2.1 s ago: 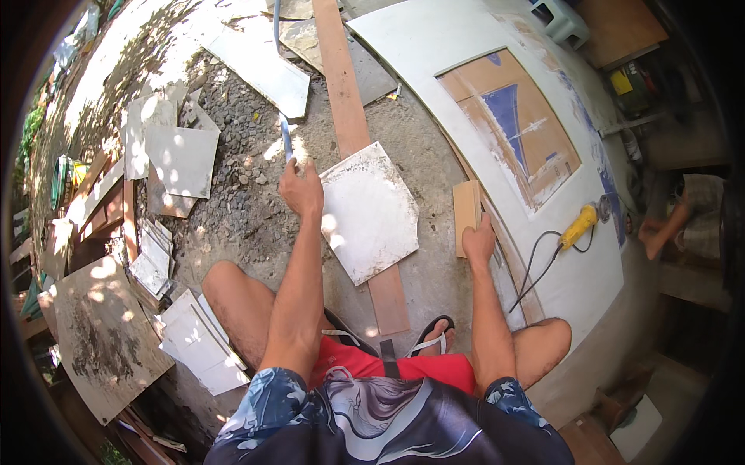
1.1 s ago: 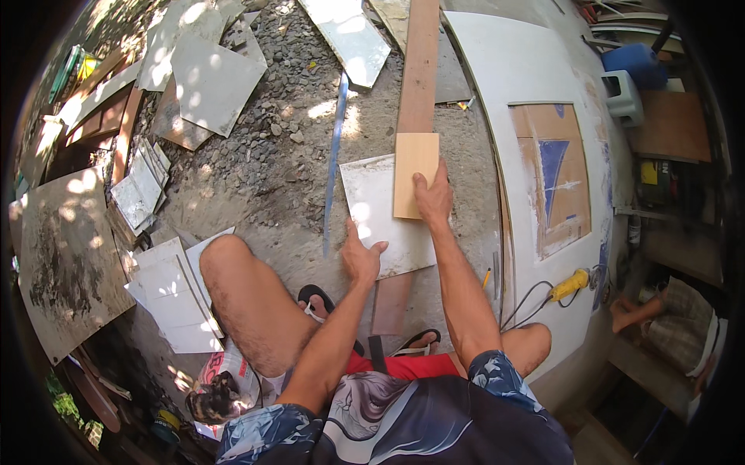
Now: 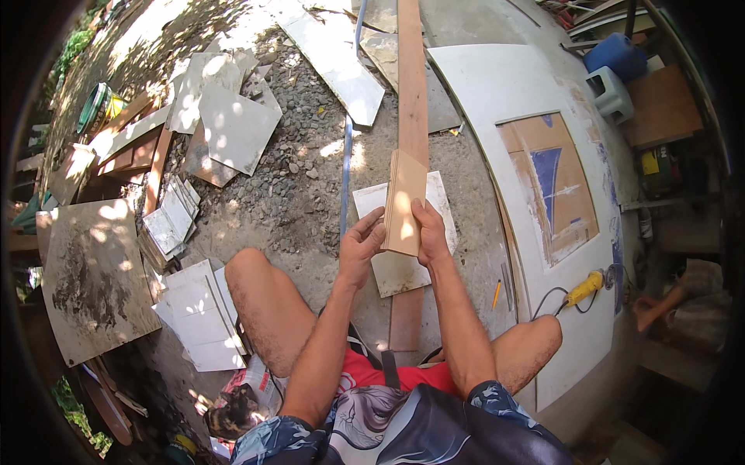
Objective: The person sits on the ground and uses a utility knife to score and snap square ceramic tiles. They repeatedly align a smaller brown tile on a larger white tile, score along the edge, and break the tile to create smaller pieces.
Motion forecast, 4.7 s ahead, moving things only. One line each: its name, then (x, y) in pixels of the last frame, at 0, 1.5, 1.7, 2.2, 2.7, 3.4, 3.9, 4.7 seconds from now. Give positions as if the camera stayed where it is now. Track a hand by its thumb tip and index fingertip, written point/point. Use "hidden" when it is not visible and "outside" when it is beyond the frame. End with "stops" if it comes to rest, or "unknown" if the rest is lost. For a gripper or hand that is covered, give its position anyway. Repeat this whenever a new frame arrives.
small brown rectangular tile: (405, 203) (446, 242) (379, 277) (431, 256) (422, 226) (388, 210) (416, 223) (485, 279)
left hand: (380, 223)/(378, 209) (368, 232)/(370, 249) (350, 218)/(358, 243) (404, 229)/(401, 216) (380, 288)/(357, 291) (352, 255)/(340, 262) (331, 237)/(329, 223) (398, 247)/(383, 219)
right hand: (415, 198)/(401, 193) (442, 246)/(461, 222) (384, 284)/(402, 257) (442, 251)/(437, 246) (431, 225)/(438, 216) (388, 210)/(403, 187) (418, 220)/(438, 221) (498, 278)/(493, 276)

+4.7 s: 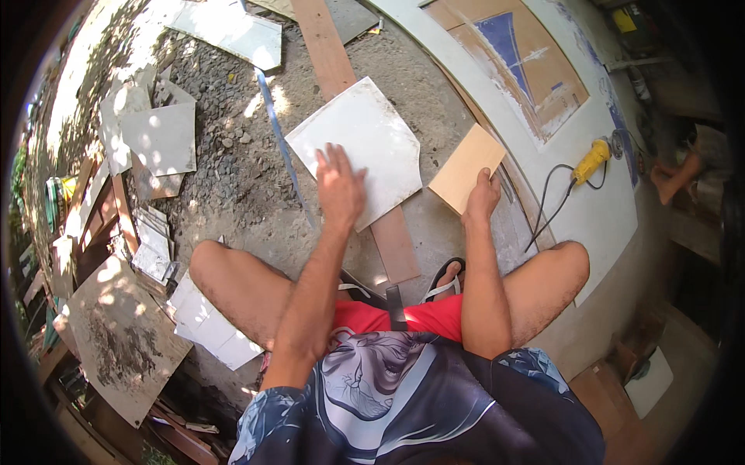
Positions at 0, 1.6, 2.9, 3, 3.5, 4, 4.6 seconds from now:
white tile with a cut corner: (356, 151) (372, 154) (371, 128) (383, 133) (375, 137) stops
small brown rectangular tile: (467, 170) (432, 173) (384, 160) (363, 151) (343, 146) (336, 168) (343, 164)
left hand: (354, 170)/(327, 148) (333, 129)/(322, 130) (322, 145)/(314, 139) (319, 153)/(316, 149) (331, 194)/(320, 170) (343, 203)/(330, 193) (342, 204)/(322, 175)
right hand: (481, 164)/(476, 163) (447, 165)/(438, 169) (402, 150)/(403, 161) (376, 144)/(382, 153) (354, 202)/(367, 156) (362, 208)/(369, 167) (363, 205)/(370, 173)

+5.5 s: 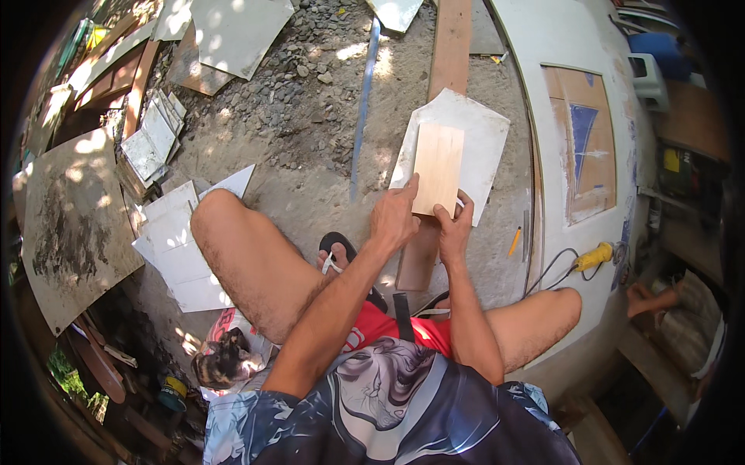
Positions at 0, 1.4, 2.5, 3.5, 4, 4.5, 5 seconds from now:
small brown rectangular tile: (436, 170) (440, 154) (421, 166) (423, 162) stops
left hand: (413, 217)/(411, 175) (425, 139)/(408, 120) (387, 207)/(386, 186) (401, 193)/(392, 178) (411, 166)/(400, 158) stops
right hand: (435, 205)/(454, 190) (416, 206)/(450, 175) (412, 212)/(421, 172) (415, 208)/(423, 173) (419, 210)/(425, 175) stops

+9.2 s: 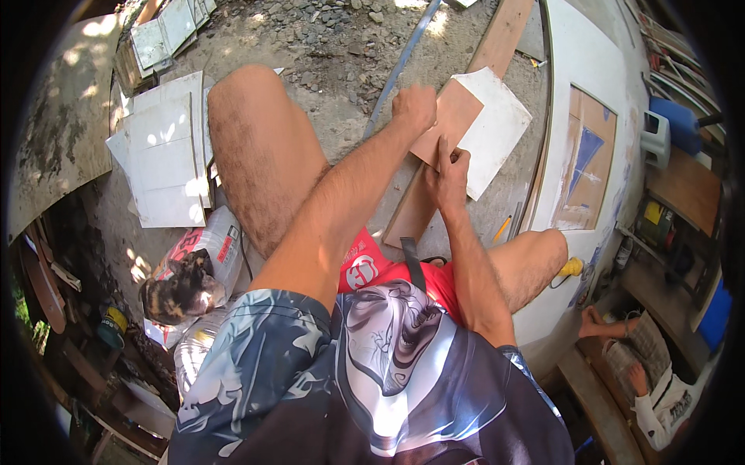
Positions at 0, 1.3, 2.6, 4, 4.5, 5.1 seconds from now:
small brown rectangular tile: (446, 123) (445, 124) (442, 123) (419, 121) (426, 128) (442, 125)
thin gray utility knife blade: (516, 221) (516, 221) (516, 221) (516, 221) (509, 219) (476, 98)
left hand: (434, 122)/(421, 107) (424, 112)/(422, 111) (425, 121)/(420, 108) (438, 77)/(404, 94) (439, 86)/(410, 103) (433, 98)/(420, 112)
right hand: (431, 169)/(443, 135) (431, 170)/(443, 136) (437, 154)/(440, 137) (459, 184)/(459, 176) (506, 225)/(511, 224) (480, 113)/(483, 111)

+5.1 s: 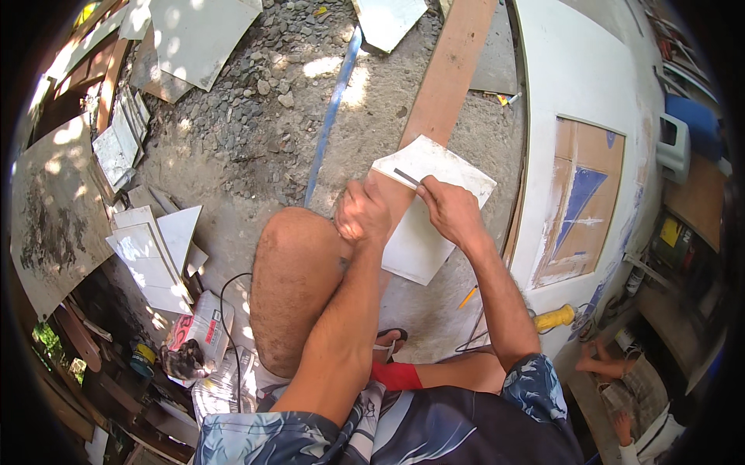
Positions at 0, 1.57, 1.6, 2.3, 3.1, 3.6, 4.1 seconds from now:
small brown rectangular tile: (384, 206) (387, 211) (386, 210) (382, 209) (379, 210) (367, 210) (369, 214)
thin gray utility knife blade: (410, 180) (402, 185) (400, 183) (427, 190) (446, 179) (407, 193) (409, 187)
left hand: (370, 177)/(361, 192) (373, 181)/(364, 198) (373, 181)/(364, 198) (370, 178)/(360, 194) (369, 178)/(360, 193) (362, 169)/(355, 189) (370, 198)/(372, 163)
right hand: (421, 192)/(428, 186) (428, 208)/(409, 185) (422, 205)/(402, 181) (453, 213)/(433, 190) (461, 204)/(449, 182) (388, 206)/(404, 215) (389, 201)/(405, 205)

